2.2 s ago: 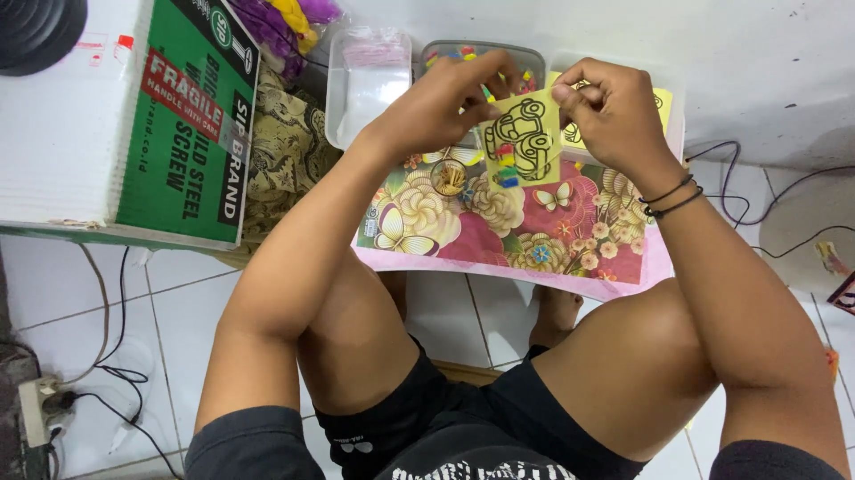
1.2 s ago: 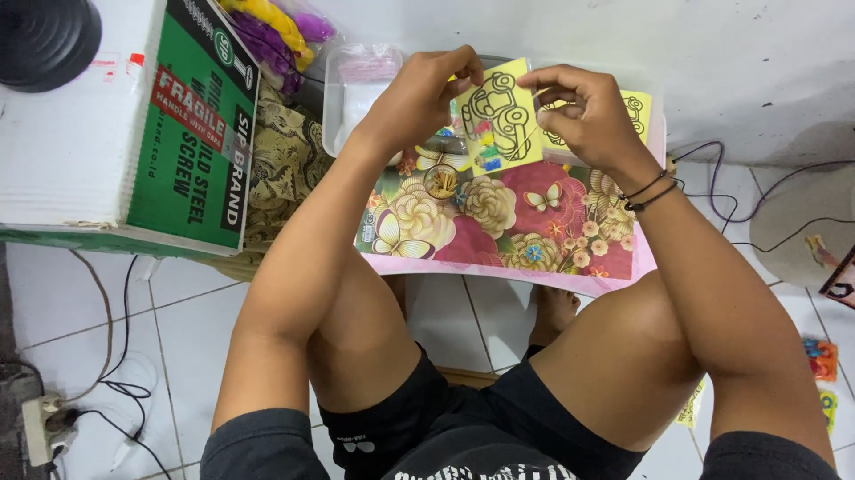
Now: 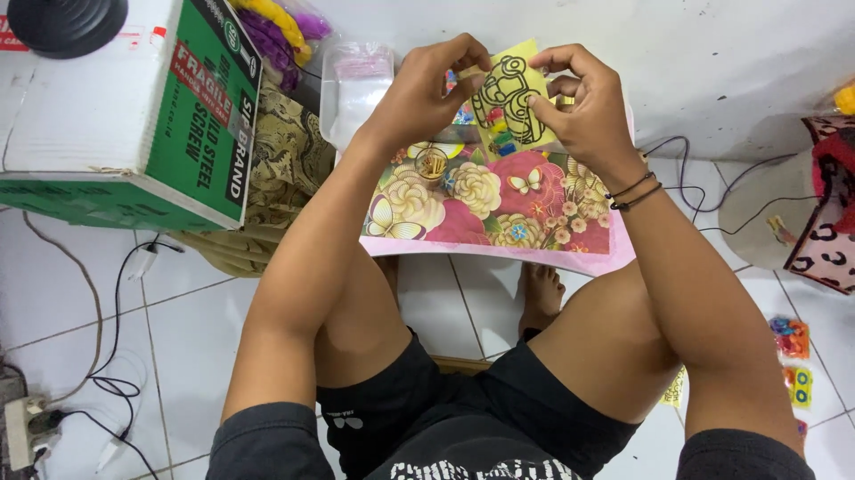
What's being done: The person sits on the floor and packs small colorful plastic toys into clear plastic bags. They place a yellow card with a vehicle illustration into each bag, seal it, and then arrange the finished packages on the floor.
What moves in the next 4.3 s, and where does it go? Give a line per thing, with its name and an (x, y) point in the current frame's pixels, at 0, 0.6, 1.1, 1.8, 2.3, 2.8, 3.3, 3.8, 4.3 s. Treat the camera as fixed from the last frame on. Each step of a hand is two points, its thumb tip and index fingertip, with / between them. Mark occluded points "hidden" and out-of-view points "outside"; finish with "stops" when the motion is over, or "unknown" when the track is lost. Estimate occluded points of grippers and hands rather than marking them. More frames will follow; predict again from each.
filled clear bag with yellow vehicle card and colorful pieces: (509, 101) (529, 144) (626, 264) (699, 354) (617, 384) (659, 345) (649, 336) (656, 329) (650, 329)
left hand: (478, 86)/(483, 70) (467, 122)/(492, 102) (433, 154)/(450, 115) (330, 148)/(342, 126) (340, 148)/(349, 129) (331, 147)/(342, 131) (350, 161)/(351, 143) (368, 156)/(371, 138) (409, 153)/(401, 134)
right hand: (536, 105)/(536, 66) (556, 133)/(550, 111) unknown

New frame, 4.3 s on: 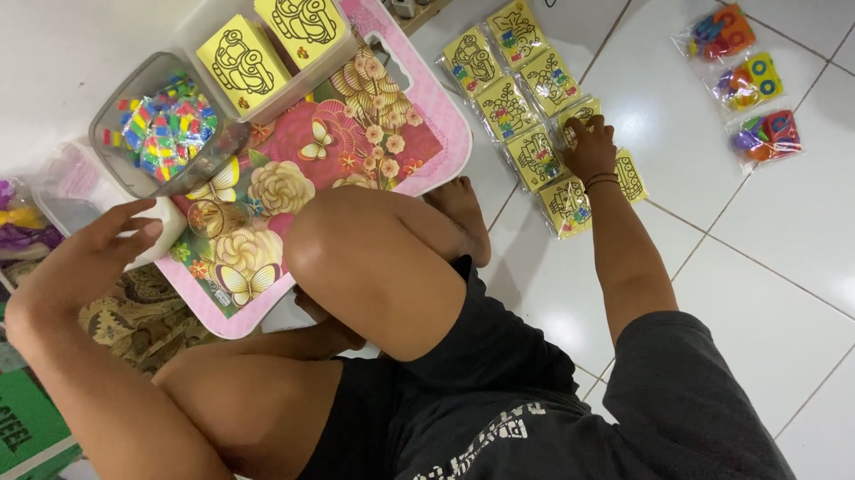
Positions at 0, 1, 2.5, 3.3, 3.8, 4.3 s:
filled clear bag with yellow vehicle card and colorful pieces: (578, 125) (559, 147) hidden hidden hidden hidden
clear plastic bag: hidden hidden hidden (75, 179) (166, 133) (167, 120)
left hand: (154, 228)/(146, 210) (163, 142)/(144, 117) (183, 191)/(191, 197) (84, 176)/(79, 164) (188, 170)/(183, 162) (164, 173)/(156, 160)
right hand: (570, 150)/(567, 122) (572, 104)/(561, 65) (245, 118)/(256, 118) (156, 145)/(233, 131) (147, 106)/(144, 101) (158, 84)/(164, 77)

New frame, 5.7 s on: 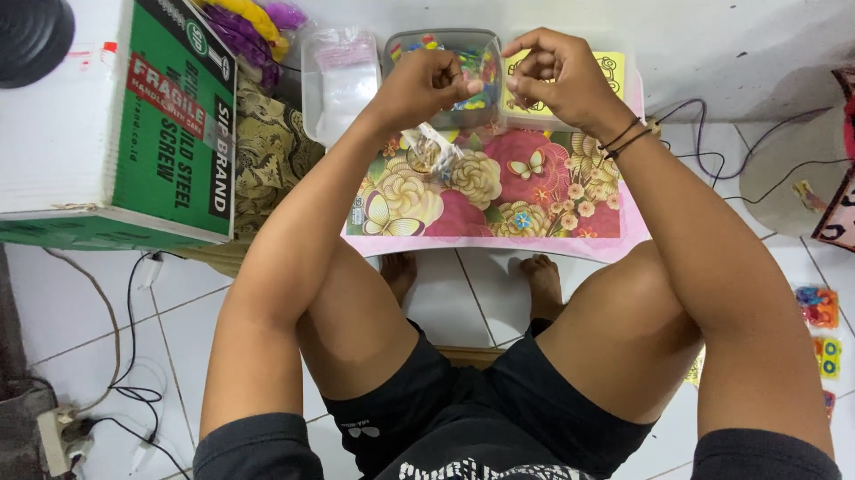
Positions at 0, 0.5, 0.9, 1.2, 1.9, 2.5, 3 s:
yellow card with car drawing: (532, 85) (532, 85) (532, 85) (532, 85) (537, 87) (532, 39) (529, 54)
clear plastic bag: (484, 101) (485, 85) (462, 93) (465, 85) stops
left hand: (479, 88)/(456, 96) (464, 97)/(458, 98) (446, 109)/(440, 100) (453, 111)/(435, 103) (444, 110)/(422, 108) (439, 106)/(423, 110) (446, 99)/(431, 108)
right hand: (511, 87)/(505, 56) (542, 60)/(536, 27) (553, 93)/(549, 66) (543, 112)/(533, 57) (555, 78)/(553, 54) (573, 33)/(580, 8) (569, 41)/(571, 17)

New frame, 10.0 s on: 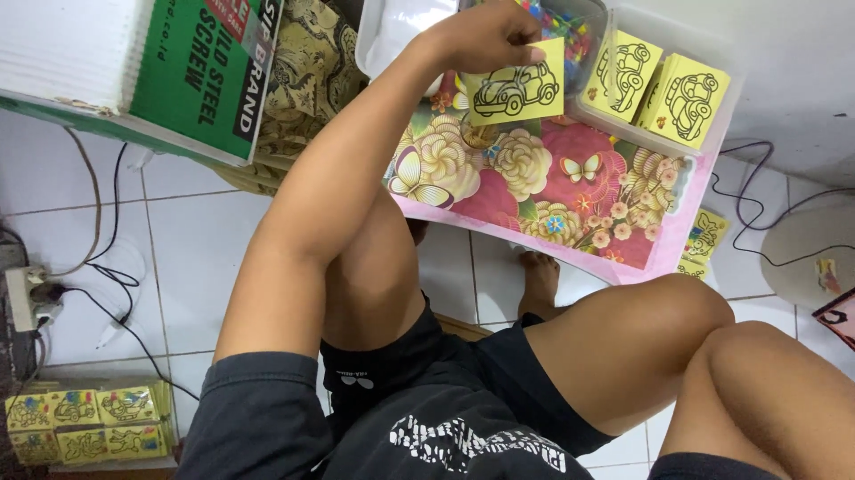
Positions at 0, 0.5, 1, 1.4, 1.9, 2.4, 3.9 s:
yellow card with car drawing: (516, 84) (508, 86) (497, 80) (483, 78) (477, 80) (481, 82) (513, 91)
clear plastic bag: (530, 77) (525, 80) (515, 76) (502, 73) (497, 76) (505, 78) (547, 74)
left hand: (535, 56)/(510, 58) (527, 59)/(506, 57) (517, 54)/(502, 47) (503, 54)/(496, 47) (499, 57)/(490, 52) (497, 70)/(488, 54) (529, 60)/(513, 67)

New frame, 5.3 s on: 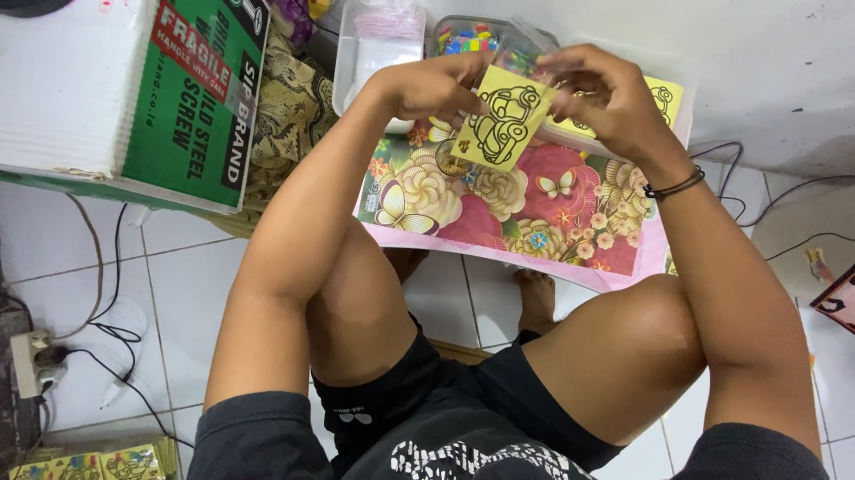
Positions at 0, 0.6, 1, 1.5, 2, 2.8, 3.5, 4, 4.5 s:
yellow card with car drawing: (502, 119) (511, 115) (509, 116) (518, 65) (516, 68) (446, 55) (459, 76) (488, 110) (484, 125)
clear plastic bag: (510, 97) (517, 96) (516, 96) (518, 56) (515, 57) (453, 44) (470, 60) (502, 96) (500, 113)
small packet of colorful pieces: hidden hidden hidden hidden hidden hidden (579, 28) (574, 54) (517, 98)
left hand: (478, 110)/(508, 76) (482, 114)/(507, 77) (477, 119)/(497, 104) (490, 83)/(498, 56) (484, 85)/(494, 55) (420, 55)/(428, 9) (445, 77)/(450, 29) (471, 102)/(488, 58) (481, 100)/(486, 91)
right hand: (557, 99)/(542, 72) (569, 75)/(591, 28) (555, 78)/(581, 28) (564, 86)/(588, 12) (560, 84)/(574, 19) (489, 110)/(498, 110) (581, 41)/(584, 17) (581, 61)/(586, 25) (537, 96)/(553, 67)

